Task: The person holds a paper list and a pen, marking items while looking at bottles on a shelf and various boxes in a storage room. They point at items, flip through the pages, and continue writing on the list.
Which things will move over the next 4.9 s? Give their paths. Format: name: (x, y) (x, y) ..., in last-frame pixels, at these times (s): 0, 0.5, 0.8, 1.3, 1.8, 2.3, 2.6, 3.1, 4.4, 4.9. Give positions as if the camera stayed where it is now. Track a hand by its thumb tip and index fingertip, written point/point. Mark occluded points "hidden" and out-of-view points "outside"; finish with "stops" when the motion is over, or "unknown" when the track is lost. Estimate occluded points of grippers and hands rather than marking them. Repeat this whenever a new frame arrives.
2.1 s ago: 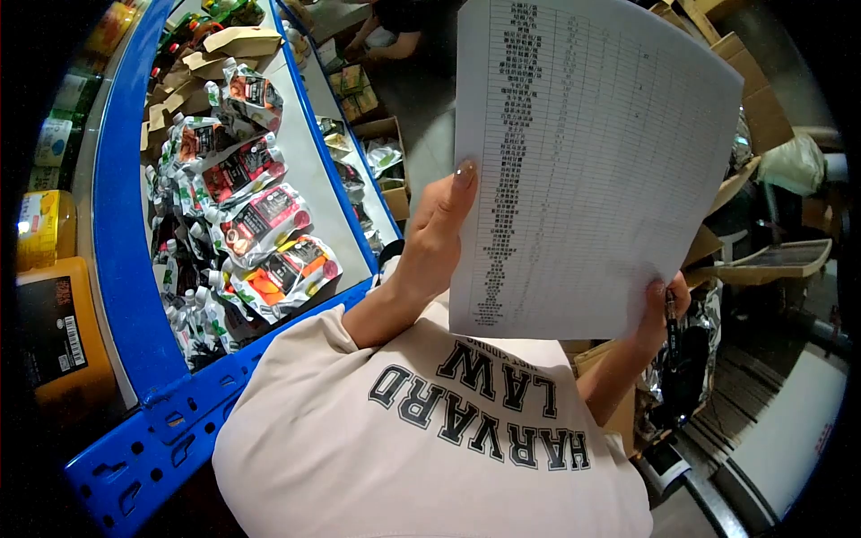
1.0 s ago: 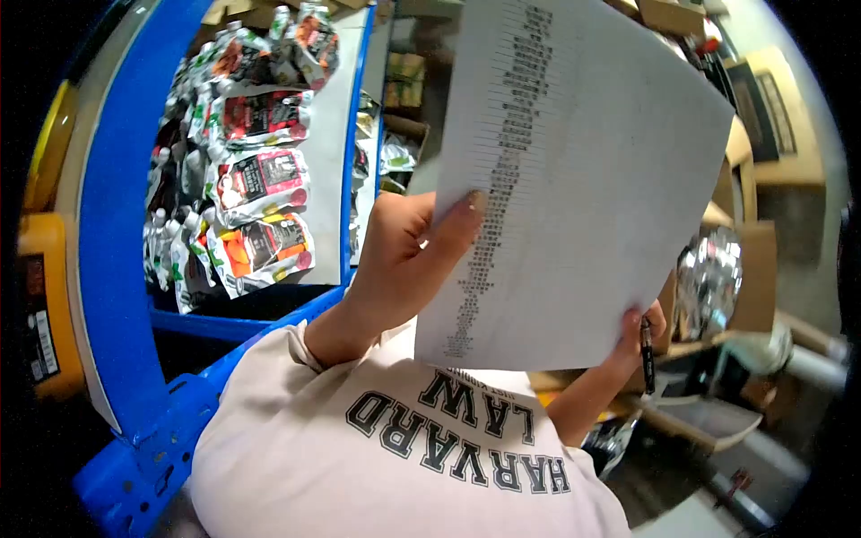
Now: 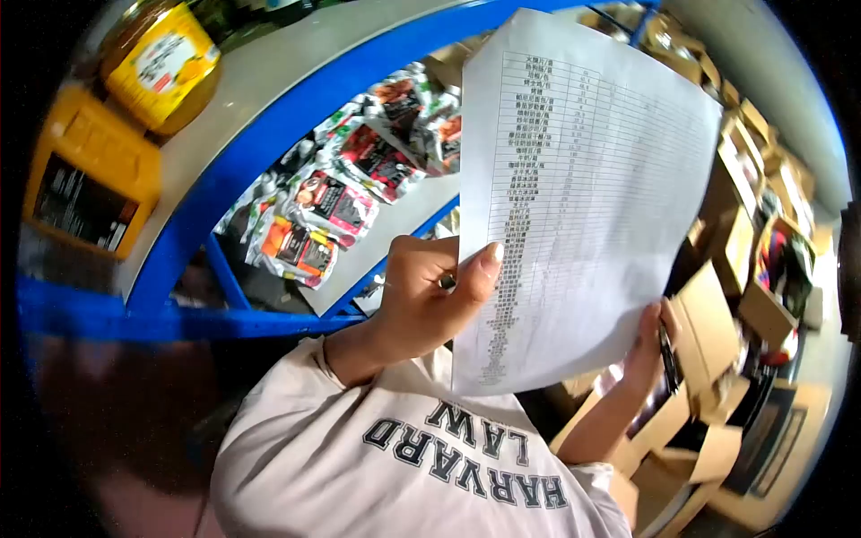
printed paper list: (579, 208) (403, 111) (360, 108) (227, 110) (226, 128) (216, 128) (219, 122) (237, 107) (261, 102) (263, 102)
black click pen: (667, 358) (576, 172) (548, 126) (370, 61) (188, 57) (217, 48) (225, 43) (260, 15) outside outside
left hand: (494, 250)/(468, 287) (231, 213)/(208, 183) (236, 184)/(223, 160) (201, 175)/(207, 186) (216, 170)/(215, 160) (212, 176)/(220, 167) (211, 171)/(220, 164) (215, 170)/(223, 167) (231, 171)/(229, 162) (231, 170)/(228, 163)
right hand: (650, 306)/(642, 316) (516, 116)/(518, 145) (482, 73)/(487, 101) (500, 15)/(496, 10) (162, 131)/(205, 89) (203, 109)/(216, 81) (210, 102)/(223, 75) (242, 70)/(258, 45) (285, 39)/(302, 18) (292, 35)/(309, 11)

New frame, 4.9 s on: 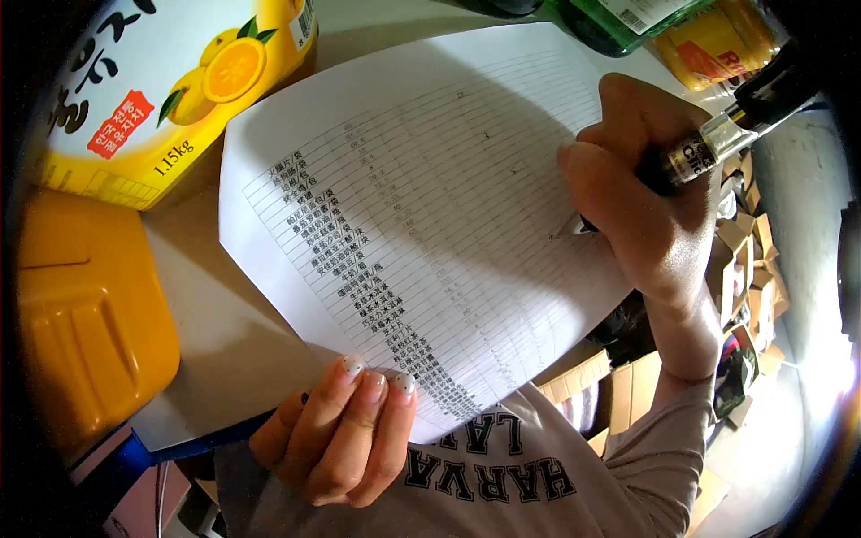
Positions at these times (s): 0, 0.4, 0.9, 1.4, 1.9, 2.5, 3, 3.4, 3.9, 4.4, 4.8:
printed paper list: (437, 222) (429, 220) (444, 233) (458, 242) (438, 243) (428, 239) (436, 234) (449, 240) (443, 227) (450, 228) (461, 228)
black click pen: (706, 148) (696, 159) (688, 170) (565, 422) (525, 443) (501, 456) (514, 450) (535, 449) (515, 437) (527, 430) (561, 409)
left hand: (396, 394)/(392, 385) (399, 382)/(402, 382) (400, 392)/(400, 385) (395, 409)/(400, 394) (387, 420)/(392, 399) (403, 424)/(390, 401) (397, 424)/(393, 399) (396, 421)/(394, 400) (392, 415)/(406, 386) (403, 406)/(400, 391) (398, 397)/(403, 391)
right hand: (578, 156)/(655, 181) (570, 171)/(651, 196) (697, 233)/(692, 174) (526, 398)/(573, 408) (484, 423)/(531, 434) (452, 443)/(501, 447) (470, 430)/(515, 440) (497, 435)/(544, 432) (480, 422)/(523, 431) (501, 405)/(532, 422) (540, 385)/(573, 404)

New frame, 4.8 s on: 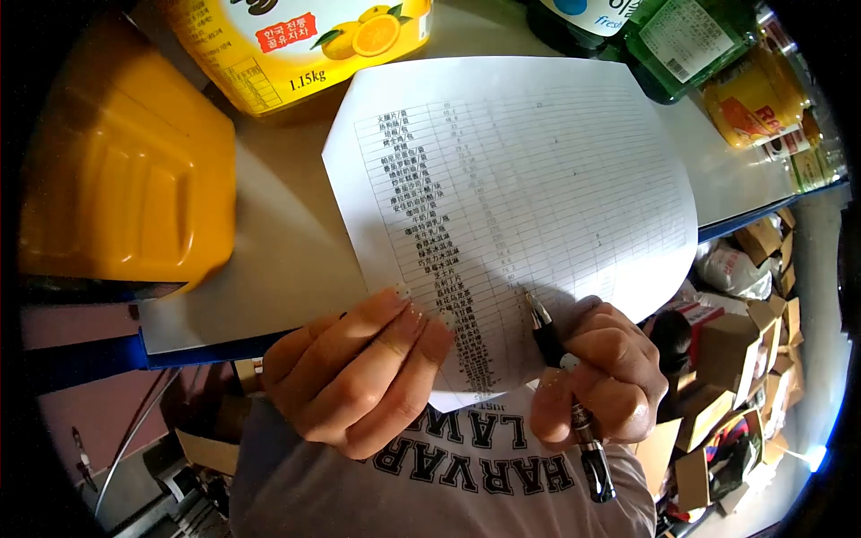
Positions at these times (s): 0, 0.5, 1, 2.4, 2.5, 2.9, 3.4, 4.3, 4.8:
printed paper list: (511, 202) (522, 206) (525, 208) (547, 368) (541, 384) (558, 359) outside (384, 476) (448, 530)
black click pen: (570, 390) (614, 369) (635, 355) outside outside outside (557, 500) (417, 517) outside
left hand: (423, 341)/(431, 333) (434, 333)/(436, 329) (437, 334)/(440, 327) (461, 323)/(502, 340) (444, 338)/(487, 357) (422, 352)/(478, 361) outside (304, 466)/(335, 459) (394, 509)/(410, 494)
right hand: (555, 364)/(583, 386) (594, 337)/(623, 358) (617, 325)/(643, 343) outside outside outside (569, 493)/(567, 468) (422, 498)/(426, 485) outside

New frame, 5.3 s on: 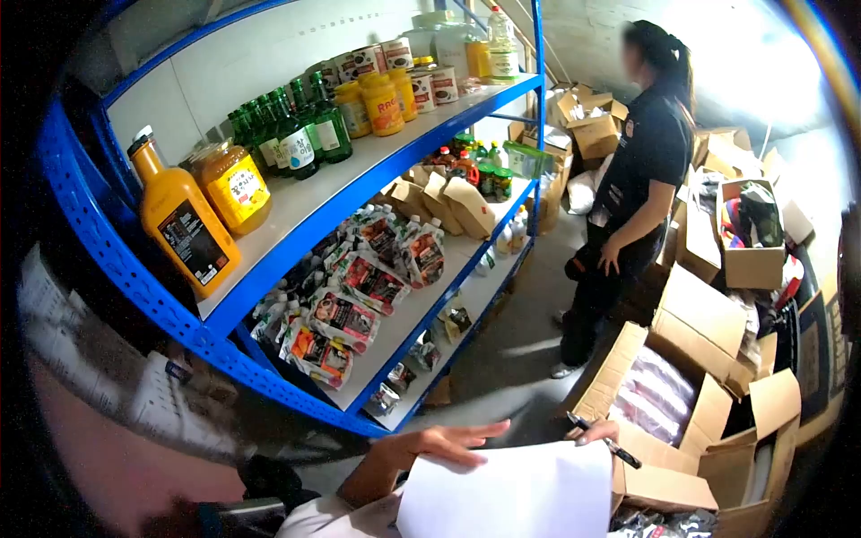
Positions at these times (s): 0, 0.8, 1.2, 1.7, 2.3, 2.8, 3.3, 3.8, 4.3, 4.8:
printed paper list: (509, 495) (590, 354) (570, 337) (573, 345) (583, 352) (469, 370) (307, 267) (288, 244) (285, 243) (294, 260)
black click pen: (608, 443) (662, 421) (655, 400) (658, 414) (661, 426) (595, 414) (438, 295) (417, 270) (415, 258) (412, 243)
left hand: (452, 469)/(486, 448) (499, 101)/(491, 65) (479, 109)/(469, 77) (478, 118)/(468, 81) (498, 314)/(505, 293) (404, 400)/(414, 405) (266, 323)/(283, 338) (252, 306)/(258, 328) (254, 307)/(260, 317) (272, 324)/(271, 316)
right hand: (592, 444)/(581, 447) (643, 389)/(637, 374) (632, 366)/(625, 351) (634, 378)/(630, 362) (641, 392)/(634, 384) (556, 394)/(557, 397) (403, 263)/(411, 277) (386, 241)/(390, 253) (388, 232)/(390, 239) (380, 222)/(379, 219)

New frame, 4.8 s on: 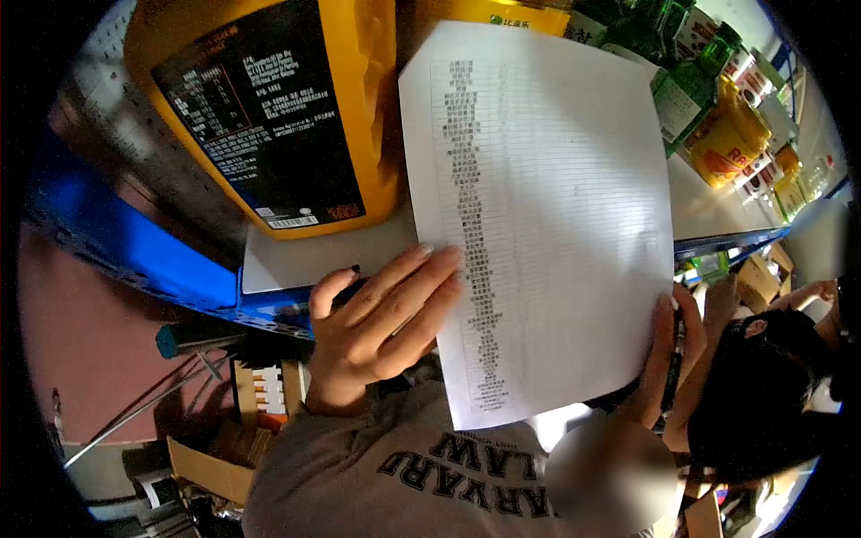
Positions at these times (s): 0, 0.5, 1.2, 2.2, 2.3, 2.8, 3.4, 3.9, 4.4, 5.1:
printed paper list: (552, 222) (519, 223) (515, 196) (547, 140) (552, 146) (542, 215) (541, 256) (549, 285) (566, 283) (563, 300)
black click pen: (673, 370) (635, 197) (613, 143) (648, 113) (707, 180) (668, 334) (660, 391) (649, 421) (646, 438) (624, 451)
left hand: (437, 295)/(449, 286) (459, 290)/(471, 278) (489, 272)/(490, 262) (539, 204)/(535, 200) (521, 212)/(523, 202) (468, 278)/(478, 267) (406, 287)/(389, 258) (440, 336)/(451, 314) (454, 320)/(455, 317) (452, 322)/(450, 319)
right hand: (674, 299)/(672, 287) (647, 168)/(624, 186) (566, 158)/(600, 175) (646, 112)/(637, 100) (691, 149)/(692, 130) (642, 268)/(632, 279) (652, 329)/(652, 313) (652, 364)/(652, 348) (656, 373)/(649, 367) (638, 377)/(620, 389)

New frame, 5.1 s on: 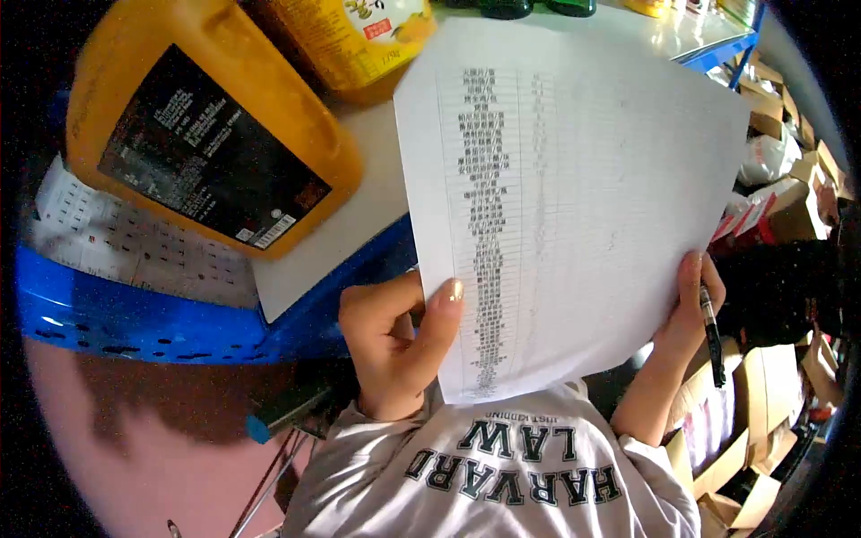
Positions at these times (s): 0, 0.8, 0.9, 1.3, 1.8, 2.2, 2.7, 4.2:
printed paper list: (565, 208) (592, 271) (596, 273) (607, 286) (576, 256) (583, 282) (576, 285) (598, 303)
black click pen: (710, 334) (728, 369) (726, 373) (724, 383) (705, 375) (689, 412) (696, 392) (700, 434)
left hand: (452, 285)/(455, 283) (481, 333)/(492, 342) (479, 337)/(489, 349) (505, 348)/(510, 352) (460, 279)/(468, 313) (479, 289)/(464, 328) (484, 303)/(486, 338) (508, 341)/(519, 349)
right hand: (690, 250)/(678, 270) (719, 282)/(698, 302) (713, 286)/(695, 302) (716, 300)/(699, 308) (692, 292)/(677, 298) (692, 331)/(672, 348) (688, 320)/(672, 329) (718, 353)/(692, 365)

